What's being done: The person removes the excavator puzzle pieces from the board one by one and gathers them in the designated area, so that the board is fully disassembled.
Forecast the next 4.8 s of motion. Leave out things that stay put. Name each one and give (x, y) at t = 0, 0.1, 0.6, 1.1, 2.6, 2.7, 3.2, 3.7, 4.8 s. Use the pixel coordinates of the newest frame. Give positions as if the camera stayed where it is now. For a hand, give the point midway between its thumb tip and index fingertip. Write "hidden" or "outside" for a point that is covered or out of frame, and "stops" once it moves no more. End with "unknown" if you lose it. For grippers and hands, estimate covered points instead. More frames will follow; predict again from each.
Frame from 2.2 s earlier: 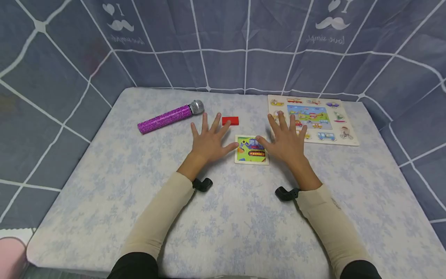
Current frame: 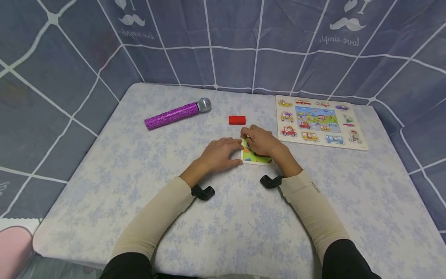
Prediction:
green jigsaw piece with excavator arm tip: (245, 142) (245, 142) (245, 142) (248, 140) (269, 134) (279, 138) (292, 153) (291, 153) hidden
right hand: (243, 139) (243, 139) (243, 138) (245, 137) (265, 136) (275, 141) (289, 154) (290, 154) (261, 141)

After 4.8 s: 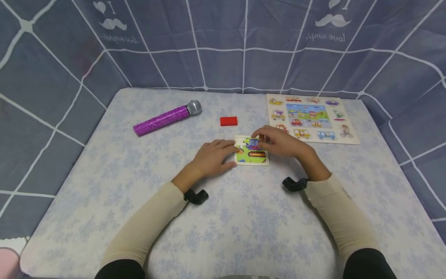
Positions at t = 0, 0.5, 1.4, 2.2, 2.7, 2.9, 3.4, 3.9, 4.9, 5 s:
jigsaw piece with excavator arm and cab window: (251, 142) (248, 142) (250, 141) (298, 151) stops
right hand: (254, 142) (243, 143) (247, 140) (302, 153) (302, 154) (301, 154) (300, 149) (256, 145) stops

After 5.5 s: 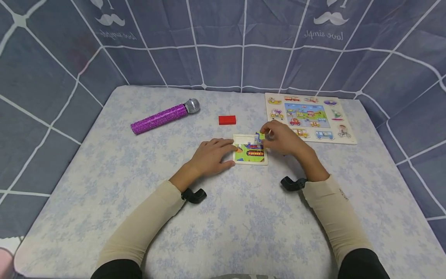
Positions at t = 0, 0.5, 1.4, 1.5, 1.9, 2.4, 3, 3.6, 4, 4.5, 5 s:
green jigsaw piece with blue cab edge: (260, 137) (309, 149) stops
green jigsaw piece with orange bucket: (240, 150) (240, 150) (240, 150) (240, 150) (240, 150) (240, 150) (240, 150) (240, 148) (241, 147) (280, 147) (284, 161)
right hand: (260, 138) (309, 150) (310, 151) (310, 148) (286, 140) (238, 146) (240, 149) (244, 147) (246, 144) (282, 147) (289, 164)

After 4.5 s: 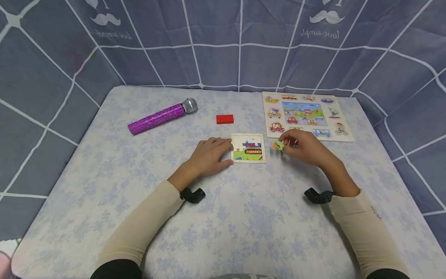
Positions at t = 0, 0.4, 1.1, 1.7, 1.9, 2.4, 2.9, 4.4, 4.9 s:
green jigsaw piece with orange bucket: (278, 145) (283, 159) stops
jigsaw piece with purple excavator body: (249, 148) (249, 148) (249, 148) (249, 148) (249, 148) (249, 148) (248, 147) (292, 159) (294, 160)
right hand: (280, 145) (287, 162) (287, 163) (286, 159) (283, 152) (246, 145) (246, 146) (294, 156) (296, 160)

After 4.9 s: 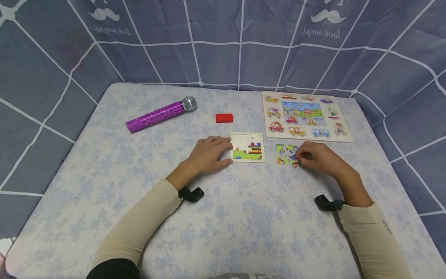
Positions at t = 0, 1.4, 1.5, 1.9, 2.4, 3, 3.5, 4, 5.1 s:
right hand: (295, 160) (296, 161) (296, 161) (296, 162) (287, 156) (252, 147) stops

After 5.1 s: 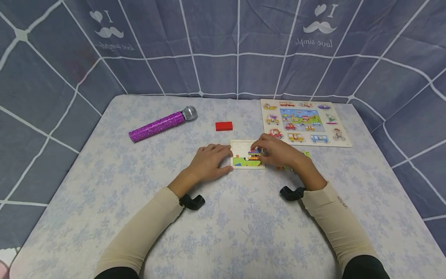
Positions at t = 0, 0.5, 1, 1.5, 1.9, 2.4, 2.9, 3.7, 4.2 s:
jigsaw piece with excavator rear and track: (255, 154) (265, 144) (307, 165) stops
right hand: (253, 155) (266, 148) (312, 170) (310, 172) (309, 172) (311, 172) (275, 154) (237, 161) (239, 157)

